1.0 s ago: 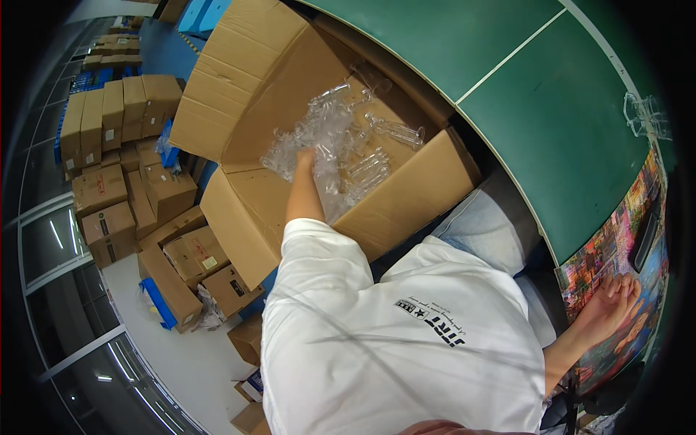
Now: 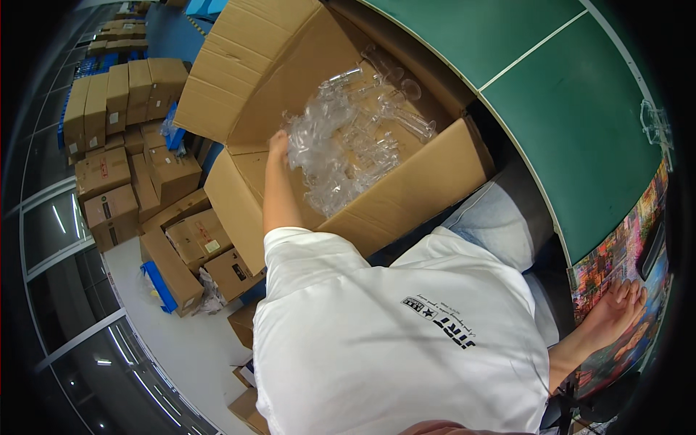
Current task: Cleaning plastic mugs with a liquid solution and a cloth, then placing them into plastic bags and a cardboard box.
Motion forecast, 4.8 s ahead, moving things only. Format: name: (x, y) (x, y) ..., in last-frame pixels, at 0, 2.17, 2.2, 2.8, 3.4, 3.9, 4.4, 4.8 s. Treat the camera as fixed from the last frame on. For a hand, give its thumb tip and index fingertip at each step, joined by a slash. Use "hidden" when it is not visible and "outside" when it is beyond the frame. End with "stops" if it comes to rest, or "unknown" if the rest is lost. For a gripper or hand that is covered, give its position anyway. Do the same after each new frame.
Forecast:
crumpled clear plastic bags: (313, 147) (324, 154) (324, 154) (304, 176) (316, 187) (300, 164) (289, 184) (299, 190)
left hand: (287, 133)/(290, 136) (328, 163)/(328, 162) (327, 163)/(327, 163) (289, 153)/(291, 154) (301, 168)/(302, 168) (277, 142)/(277, 147) (305, 168)/(312, 158) (316, 178)/(318, 171)

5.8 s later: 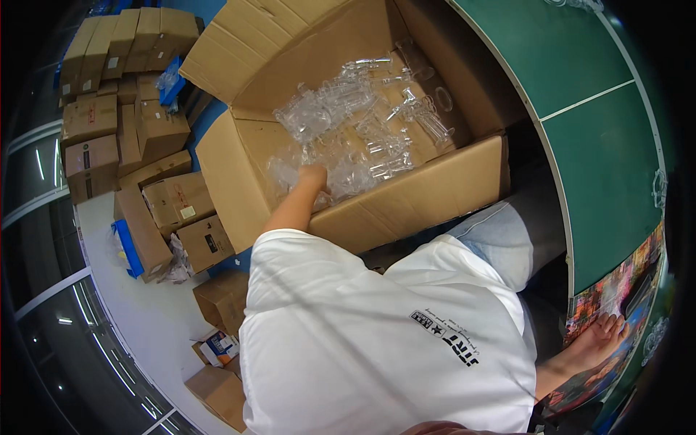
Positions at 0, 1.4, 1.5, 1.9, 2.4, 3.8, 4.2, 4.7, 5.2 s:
crumpled clear plastic bags: (302, 176) (294, 122) (299, 132) (325, 181) (324, 172) (362, 99) (346, 102) (304, 89) (491, 333)
clear plastic figurine legs: hidden hidden hidden hidden hidden (431, 180) (386, 126) (403, 132) hidden
left hand: (322, 185)/(318, 176) (278, 100)/(278, 96) (279, 111)/(283, 107) (319, 164)/(321, 171) (314, 145)/(307, 152) (349, 70)/(325, 68) (326, 83)/(319, 88) (292, 81)/(285, 85) (451, 297)/(462, 290)
right hand: (620, 329)/(626, 321) (620, 329)/(625, 325) (620, 329)/(625, 324) (621, 327)/(626, 323) (618, 333)/(624, 326) (540, 282)/(574, 243) (404, 154)/(394, 132) (423, 158)/(419, 125) (471, 389)/(552, 430)

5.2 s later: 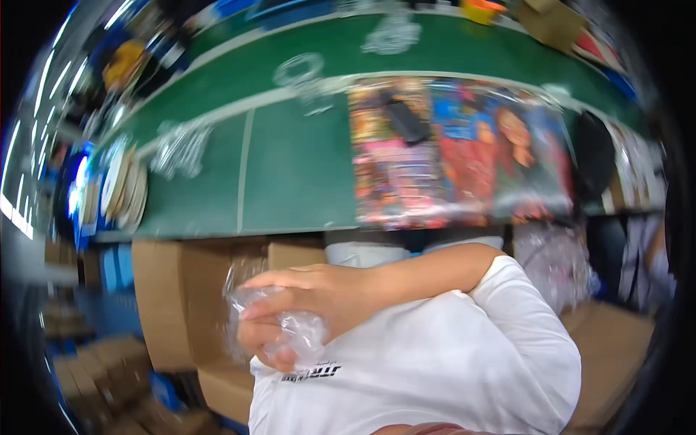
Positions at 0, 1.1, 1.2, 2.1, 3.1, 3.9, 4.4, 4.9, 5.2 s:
clear plastic figurine legs: (306, 84) (306, 84) (306, 84) (306, 84) (382, 84) (452, 90) (451, 90) (436, 105) (439, 110)
clear plastic nutcracker body: (391, 35) (391, 35) (391, 35) (391, 35) (391, 35) (288, 61) (292, 58) (379, 10) (408, 25)
left hand: (301, 332)/(288, 325) (390, 212)/(378, 179) (388, 220)/(381, 186) (365, 200)/(363, 173) (392, 118)/(377, 82) (276, 58)/(270, 64) (288, 52)/(283, 59) (394, 33)/(353, 5) (433, 52)/(382, 9)
right hand: (309, 350)/(250, 316) (476, 292)/(478, 283) (479, 302)/(480, 293) (496, 268)/(496, 260) (555, 220)/(545, 187) (461, 86)/(438, 90) (456, 88)/(433, 88) (427, 116)/(420, 104) (427, 114)/(421, 103)

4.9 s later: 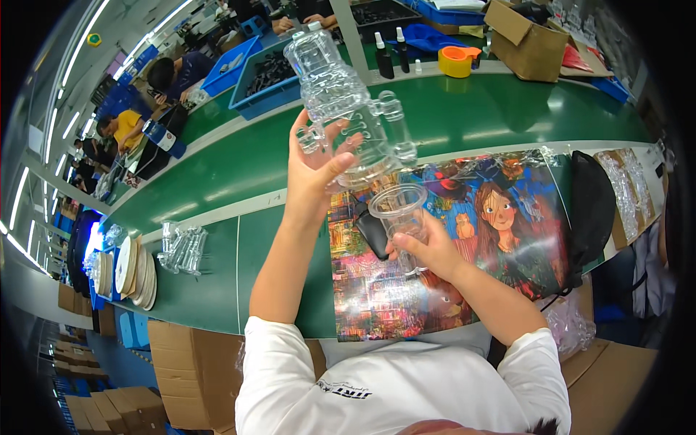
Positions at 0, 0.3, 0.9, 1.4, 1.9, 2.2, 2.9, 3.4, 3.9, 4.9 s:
clear plastic figurine legs: (403, 228) (407, 234) (409, 236) (416, 235) (404, 263) (397, 280) (395, 285) (391, 290) (276, 166) (202, 198)
clear plastic nutcracker body: (343, 109) (372, 127) (378, 131) (379, 134) (358, 171) (301, 231) (317, 220) (315, 224) (321, 105) (262, 176)
left hand: (350, 157)/(311, 112) (389, 187)/(338, 121) (396, 194)/(347, 126) (399, 198)/(352, 130) (326, 215)/(314, 132) (232, 285)/(257, 116) (261, 194)/(285, 122) (245, 208)/(276, 125) (347, 119)/(326, 75) (209, 349)/(194, 344)
right hand: (397, 236)/(393, 216) (397, 234)/(394, 214) (399, 234)/(396, 212) (401, 235)/(400, 207) (398, 267)/(395, 233) (387, 303)/(374, 266) (383, 299)/(369, 270) (384, 300)/(371, 274) (407, 227)/(399, 218) (408, 236)/(401, 227)

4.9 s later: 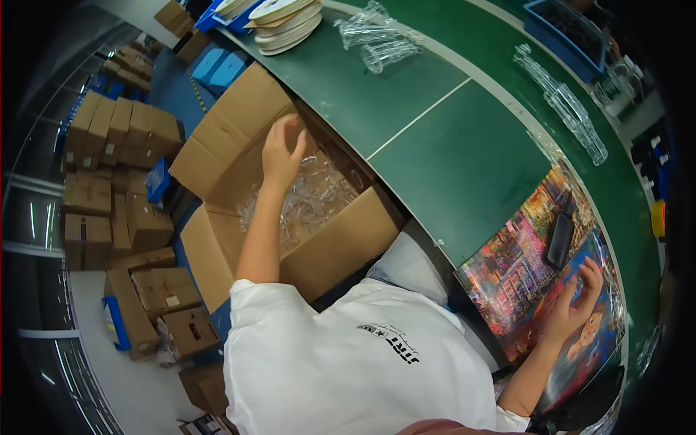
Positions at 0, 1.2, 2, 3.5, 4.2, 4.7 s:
black squeeze bottle with nozzle: (559, 239) (559, 239) (559, 239) (635, 279) (602, 352) (602, 347)
clear plastic figurine legs: hidden hidden (308, 115) (538, 178) (554, 246) (539, 250)
clear plastic figurine legs: hidden hidden (306, 155) (434, 111) stops
left hand: (309, 139)/(300, 121) (357, 199)/(351, 197) (307, 133)/(317, 100) (542, 190)/(550, 175) (532, 268)/(573, 244) (528, 276)/(559, 238)
right hand: (577, 277)/(582, 267) (584, 274)/(586, 269) (574, 280)/(577, 272) (624, 274)/(638, 256) (593, 350)/(608, 331) (592, 335)/(612, 317)

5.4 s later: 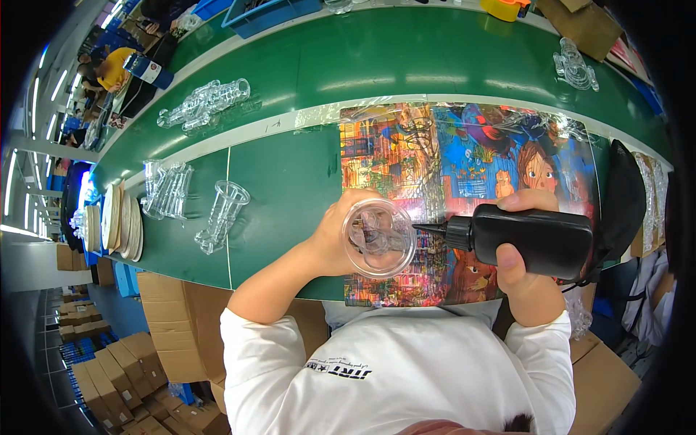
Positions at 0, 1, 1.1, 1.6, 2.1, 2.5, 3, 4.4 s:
black squeeze bottle with nozzle: (526, 240) (527, 240) (527, 241) (528, 244) (530, 247) (529, 252) (528, 258) (528, 267)
clear plastic figurine legs: (378, 237) (378, 239) (377, 239) (376, 229) (375, 228) (372, 228) (375, 222) (377, 220)
left hand: (396, 260)/(386, 205) (396, 261)/(385, 203) (395, 261)/(384, 204) (386, 261)/(378, 197) (392, 258)/(385, 199) (390, 247)/(376, 204) (390, 253)/(376, 196) (377, 247)/(377, 179)
right hand: (492, 257)/(501, 203) (493, 257)/(497, 206) (492, 257)/(498, 207) (491, 256)/(497, 208) (494, 258)/(498, 210) (491, 266)/(499, 216) (488, 273)/(502, 224) (483, 281)/(507, 234)

